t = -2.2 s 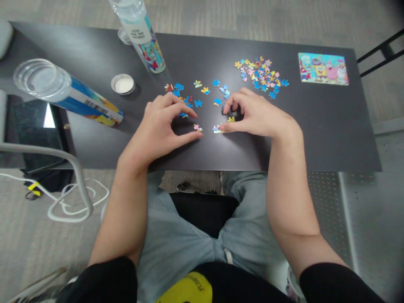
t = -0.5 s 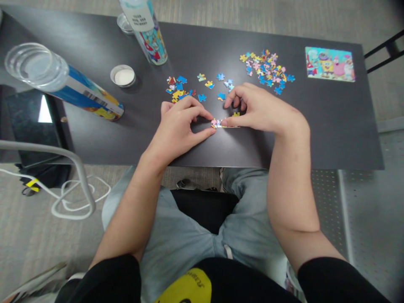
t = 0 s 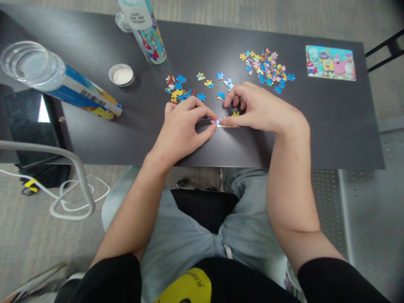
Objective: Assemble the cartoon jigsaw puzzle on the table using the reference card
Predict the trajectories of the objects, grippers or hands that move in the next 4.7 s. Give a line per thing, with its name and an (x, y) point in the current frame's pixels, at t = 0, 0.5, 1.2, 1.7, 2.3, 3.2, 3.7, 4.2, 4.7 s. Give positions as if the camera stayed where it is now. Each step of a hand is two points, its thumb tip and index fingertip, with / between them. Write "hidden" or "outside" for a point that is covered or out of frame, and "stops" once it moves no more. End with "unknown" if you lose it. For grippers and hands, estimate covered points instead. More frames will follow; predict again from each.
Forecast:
red and white puzzle piece: (170, 80) (170, 80) (170, 80) (170, 80) (170, 80) (168, 79) (168, 83) (173, 88) (173, 89)
left hand: (213, 127)/(215, 123) (216, 127)/(217, 125) (163, 95)/(169, 96) (173, 111)/(171, 103) (164, 100)/(169, 92) (157, 93)/(166, 82) (167, 90)/(172, 83) (170, 92)/(171, 88) (174, 95)/(176, 89)
right hand: (218, 130)/(223, 111) (219, 129)/(222, 111) (233, 93)/(242, 96) (221, 87)/(233, 90) (231, 91)/(236, 91) (216, 104)/(226, 102) (215, 104)/(225, 100) (216, 105)/(224, 100) (219, 104)/(224, 99)

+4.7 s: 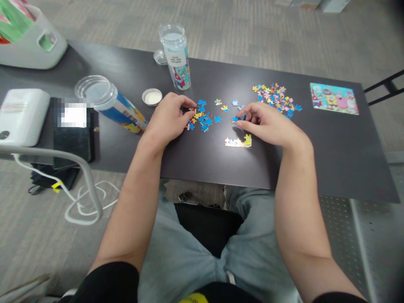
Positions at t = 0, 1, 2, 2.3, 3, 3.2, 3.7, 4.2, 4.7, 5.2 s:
red and white puzzle piece: (193, 110) (216, 141) (214, 140) (217, 142) (223, 141) (225, 141) (225, 144) (227, 147) stops
left hand: (194, 115)/(196, 110) (214, 140)/(211, 136) (212, 144)/(214, 139) (216, 146)/(216, 142) (224, 145)/(221, 142) (226, 141)/(223, 141) (229, 147)/(220, 146) (230, 149)/(224, 149) (227, 141)/(220, 141) (197, 122)/(199, 115)
right hand: (233, 126)/(238, 122) (230, 128)/(238, 121) (230, 128)/(237, 121) (229, 127)/(237, 120) (228, 128)/(238, 120) (229, 128)/(238, 121) (236, 135)/(249, 129) (242, 132)/(250, 127) (237, 120)/(236, 115) (230, 124)/(225, 112)

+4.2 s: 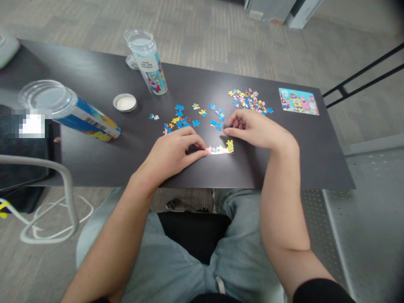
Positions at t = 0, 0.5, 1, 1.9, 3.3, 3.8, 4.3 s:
blue puzzle piece with red edge: hidden hidden hidden hidden (173, 138) (174, 135) (180, 133)
left hand: (209, 153)/(205, 153) (205, 146)/(200, 146) (176, 128)/(178, 121) (177, 127)/(181, 117) (173, 145)/(177, 139) (174, 140)/(182, 136) (175, 138)/(185, 134)
right hand: (221, 135)/(228, 131) (217, 124)/(215, 119) (210, 128)/(205, 117) (196, 132)/(188, 119) (214, 118)/(209, 115) (212, 120)/(207, 118) (206, 128)/(201, 128)

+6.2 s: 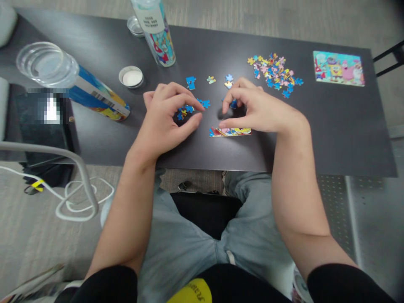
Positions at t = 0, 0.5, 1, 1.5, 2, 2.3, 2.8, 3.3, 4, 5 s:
blue puzzle piece with yellow tab: hidden (226, 102) (226, 102) (226, 102) (226, 102) (226, 100) (222, 105) (207, 119) (206, 130) (207, 134)
yellow and blue puzzle piece: (228, 85) (228, 85) (220, 90) (213, 96) stops
left hand: (202, 114)/(199, 113) (170, 93)/(175, 87) (172, 99)/(176, 89) (184, 106)/(185, 98) (182, 110)/(185, 101) (182, 109)/(185, 104) (181, 109)/(185, 102) (187, 112)/(190, 106) (204, 134)/(204, 129) (181, 103)/(182, 102)
right hand: (218, 129)/(224, 116) (254, 84)/(253, 82) (233, 96)/(224, 95) (229, 97)/(221, 91) (243, 91)/(235, 85) (230, 101)/(224, 98) (228, 107)/(223, 107) (214, 120)/(213, 119) (214, 133)/(215, 118) (218, 106)/(213, 97)

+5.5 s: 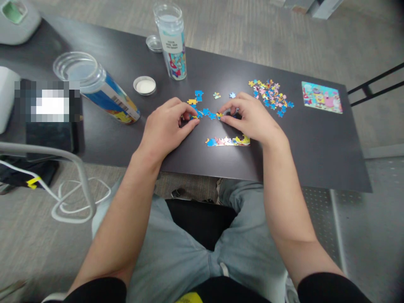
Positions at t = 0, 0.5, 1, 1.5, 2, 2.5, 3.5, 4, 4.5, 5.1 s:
yellow and blue puzzle piece: (219, 115) (206, 129) (202, 133) (191, 141) (191, 141) (191, 141) (191, 141) (191, 141) (191, 141) hidden
yellow and red puzzle piece: hidden hidden hidden hidden hidden (185, 113) (187, 113) (188, 113) (198, 124) (206, 141)
left hand: (194, 123)/(195, 119) (195, 119)/(196, 118) (201, 135)/(204, 127) (185, 115)/(191, 107) (180, 108)/(181, 93) (158, 99)/(167, 86) (186, 115)/(186, 114) (186, 117)/(190, 111) (198, 129)/(200, 127) (208, 139)/(207, 141)
right hand: (220, 120)/(218, 116) (210, 131)/(210, 129) (215, 127)/(220, 127) (232, 108)/(233, 109) (241, 103)/(237, 102) (224, 110)/(216, 101) (221, 115)/(218, 104) (220, 117)/(218, 105) (220, 119)/(217, 108) (217, 119)/(215, 110)

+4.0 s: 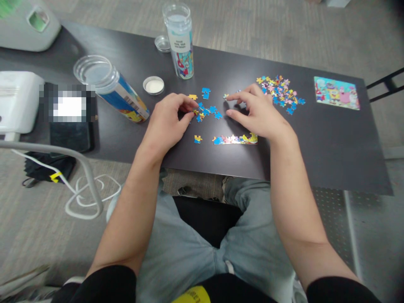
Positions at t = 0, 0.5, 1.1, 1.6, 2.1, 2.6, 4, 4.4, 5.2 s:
yellow and blue puzzle piece: (198, 139) (198, 139) hidden hidden hidden (201, 139) (206, 141) stops
yellow and red puzzle piece: (195, 111) (205, 122) (212, 139) stops
yellow puzzle piece: (193, 97) (193, 97) (193, 97) (193, 97) (193, 97) (193, 97) (193, 97) (192, 98) (205, 104)
left hand: (193, 115)/(196, 110) (205, 127)/(206, 125) (214, 137)/(213, 138) (212, 137)/(213, 137) (213, 138)/(212, 138) (203, 145)/(201, 139) (191, 117)/(189, 110) (192, 104)/(193, 100) (209, 105)/(199, 102)
right hand: (226, 115)/(224, 103) (226, 117)/(224, 106) (224, 117)/(222, 107) (225, 117)/(222, 109) (225, 117)/(222, 109) (222, 117)/(220, 108) (240, 103)/(238, 96) (228, 115)/(224, 108) (215, 110)/(212, 106)

